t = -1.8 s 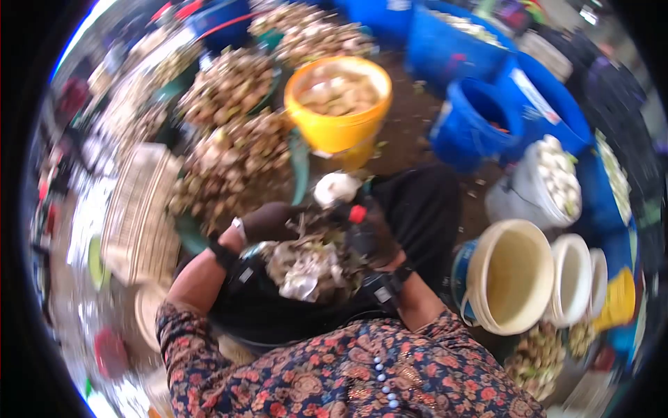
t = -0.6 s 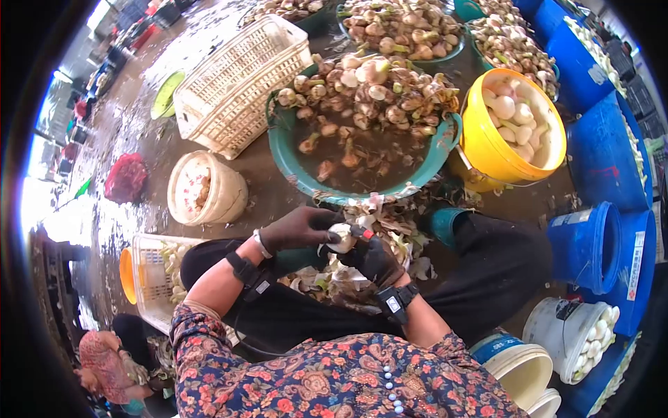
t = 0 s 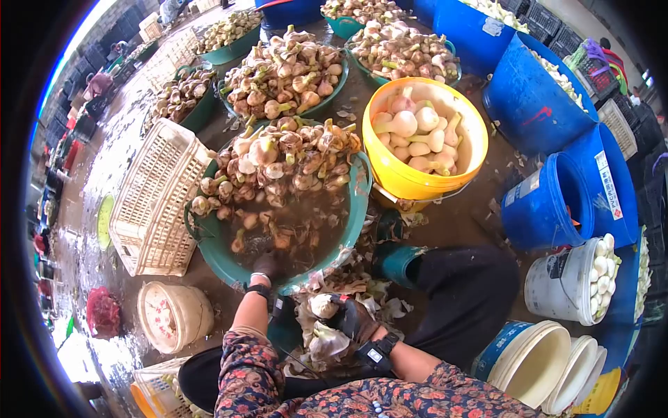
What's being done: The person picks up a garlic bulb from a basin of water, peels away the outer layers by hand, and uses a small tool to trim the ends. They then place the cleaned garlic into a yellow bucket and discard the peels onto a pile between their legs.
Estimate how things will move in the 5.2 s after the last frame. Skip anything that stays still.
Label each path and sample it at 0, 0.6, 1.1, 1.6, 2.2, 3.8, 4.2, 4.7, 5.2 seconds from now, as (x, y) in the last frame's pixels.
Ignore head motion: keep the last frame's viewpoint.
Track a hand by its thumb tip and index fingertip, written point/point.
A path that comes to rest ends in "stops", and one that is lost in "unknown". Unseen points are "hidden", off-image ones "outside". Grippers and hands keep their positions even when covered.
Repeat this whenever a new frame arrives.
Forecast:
garlic bulb: (324, 305) (327, 279) hidden hidden hidden hidden hidden hidden hidden
garlic bulb: hidden (271, 280) (298, 306) (316, 326) (319, 306) (313, 310) (309, 310) (325, 300) (320, 301)
left hand: (286, 268)/(277, 252) (266, 270)/(271, 269) (305, 317)/(299, 291) (326, 341)/(318, 314) (314, 317)/(321, 298) (280, 320)/(277, 311) (301, 315)/(298, 298) (317, 340)/(309, 336) (323, 315)/(316, 302)
right hand: (331, 305)/(321, 300) (330, 264)/(317, 262) (304, 295)/(311, 298) (335, 314)/(332, 313) (330, 297)/(321, 302) (317, 298)/(315, 300) (315, 301)/(309, 293) (332, 281)/(329, 285) (321, 286)/(325, 285)

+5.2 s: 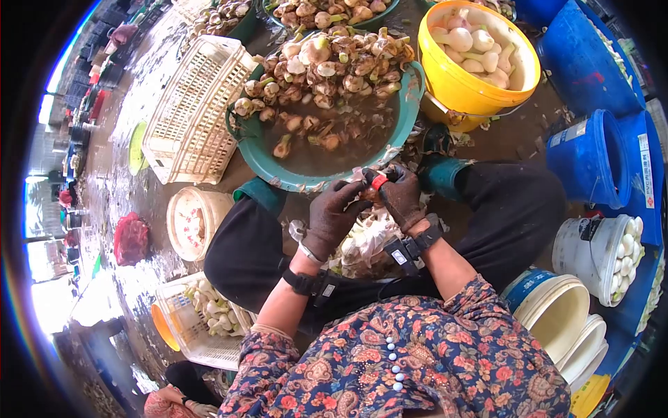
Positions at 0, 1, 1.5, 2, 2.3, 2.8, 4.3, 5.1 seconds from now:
garlic bulb: (365, 188) (362, 193) (365, 204) (367, 214) (374, 196) (379, 194) (368, 190) hidden
left hand: (367, 203)/(362, 186) (357, 223)/(352, 216) (359, 213)/(357, 194) (358, 224)/(353, 215) (359, 259)/(355, 250) (375, 254)/(372, 248) (371, 182)/(369, 176) (353, 146)/(347, 134)
right hand: (369, 173)/(372, 174) (368, 169)/(371, 172) (362, 178)/(359, 179) (364, 190)/(362, 190) (378, 176)/(384, 174) (382, 181)/(383, 181) (384, 164)/(380, 168) (391, 156)/(380, 171)

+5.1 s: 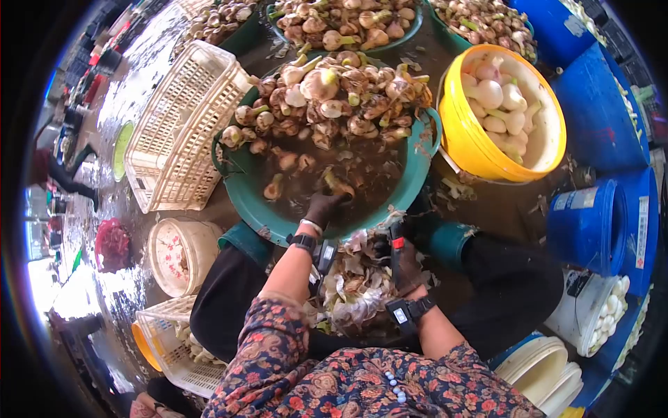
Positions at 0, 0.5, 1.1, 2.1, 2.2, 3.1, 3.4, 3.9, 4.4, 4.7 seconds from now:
garlic bulb: (339, 187) (369, 256) (362, 294) (364, 277) (364, 284) (352, 284) (343, 267) (381, 245) (169, 86) hidden
left hand: (353, 204)/(347, 187) (373, 266)/(362, 238) (366, 278)/(375, 262) (371, 290)/(365, 260) (366, 298)/(363, 266) (340, 275)/(343, 260) (330, 259)/(341, 248) (322, 325)/(330, 304) (291, 200)/(280, 179) (326, 225)/(321, 209)
right hand: (396, 226)/(382, 241) (381, 247)/(383, 252) (380, 256)/(392, 247) (370, 263)/(373, 265) (380, 271)/(371, 278) (365, 302)/(352, 276) (353, 283)/(355, 265) (400, 223)/(390, 223) (282, 81)/(259, 103) (327, 201)/(329, 211)

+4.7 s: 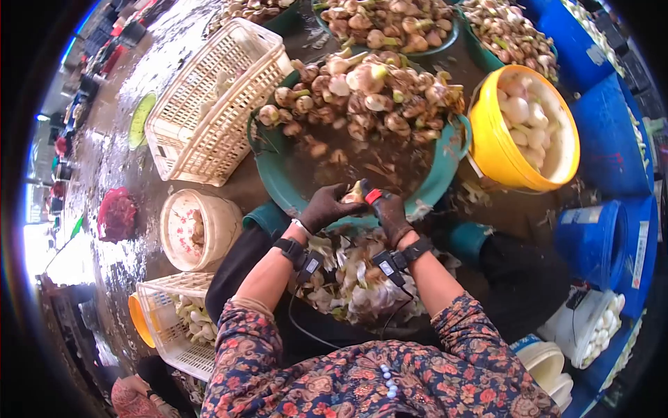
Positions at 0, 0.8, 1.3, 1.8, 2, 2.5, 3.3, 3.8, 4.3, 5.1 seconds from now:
garlic bulb: (354, 195) (408, 253) (403, 259) (395, 256) (416, 235) (526, 149) hidden hidden hidden hidden
garlic bulb: hidden hidden hidden hidden hidden hidden (395, 222) (407, 227) (389, 239) (411, 225)
left hand: (361, 209)/(356, 194) (414, 264)/(407, 224) (389, 251)/(395, 242) (373, 251)/(379, 242) (346, 277)/(352, 257) (329, 178)/(310, 164) (407, 211)/(402, 214) (413, 244)/(416, 241) (400, 246)/(400, 240) (378, 275)/(379, 261)
right hand: (365, 186)/(364, 197) (440, 228)/(411, 250) (417, 276)/(408, 243) (413, 244)/(403, 240) (432, 230)/(415, 224) (524, 194)/(500, 177) (416, 214)/(409, 211) (446, 228)/(421, 228) (416, 245)/(408, 235) (432, 224)/(424, 218)

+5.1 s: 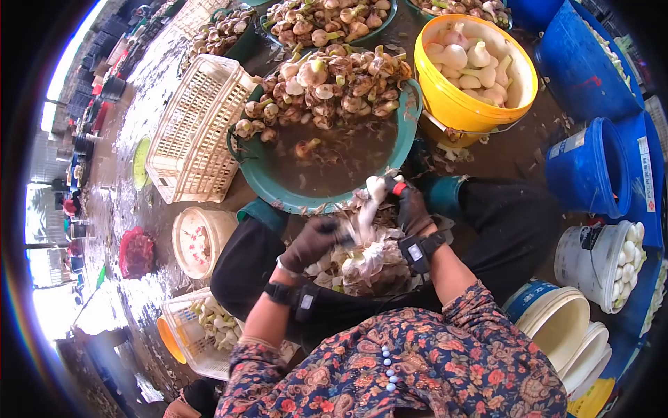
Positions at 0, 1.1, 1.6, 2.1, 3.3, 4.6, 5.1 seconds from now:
garlic bulb: (376, 188) (352, 197) (348, 191) (175, 227) hidden hidden hidden
garlic bulb: (305, 149) (305, 149) (305, 149) (305, 149) (376, 180) (376, 203) (378, 193)
left hand: (345, 236)/(347, 224) (335, 186)/(360, 196) (326, 183)/(354, 187) (223, 156)/(216, 154) (368, 196)/(370, 178) (339, 227)/(350, 227) (343, 212)/(341, 211)
right hand: (388, 179)/(381, 176) (366, 187)/(364, 192) (379, 178)/(373, 191) (376, 178)/(365, 190) (393, 172)/(369, 182) (383, 182)/(374, 185) (378, 193)/(363, 188)

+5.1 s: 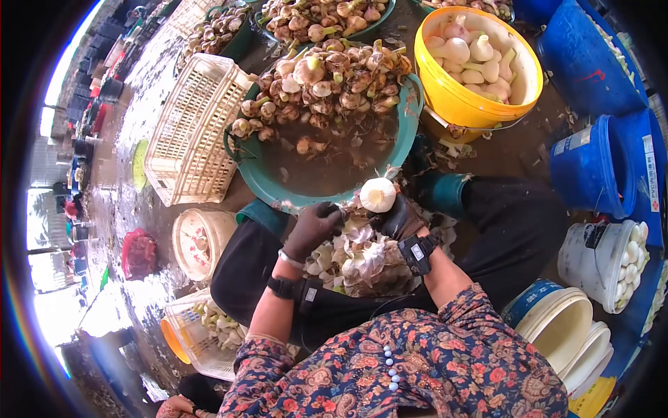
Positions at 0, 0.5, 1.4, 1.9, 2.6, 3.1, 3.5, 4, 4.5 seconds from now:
garlic bulb: (378, 194) (482, 70) hidden hidden hidden hidden hidden hidden hidden
garlic bulb: (306, 145) (322, 160) (352, 186) (343, 211) (340, 226) (354, 223) (355, 226) (334, 225) (379, 195)
left hand: (342, 214)/(341, 213) (315, 155)/(304, 134) (352, 201)/(351, 183) (354, 203)/(356, 197) (353, 212)/(356, 203) (364, 215)/(354, 188) (355, 216)/(350, 210) (323, 195)/(337, 195) (312, 229)/(314, 216)
right hand: (379, 193)/(363, 188) (432, 136)/(394, 138) (382, 180)/(374, 183) (374, 194)/(366, 192) (371, 194)/(366, 199) (378, 193)/(364, 191) (369, 206)/(362, 189) (358, 222)/(348, 198) (399, 175)/(384, 176)

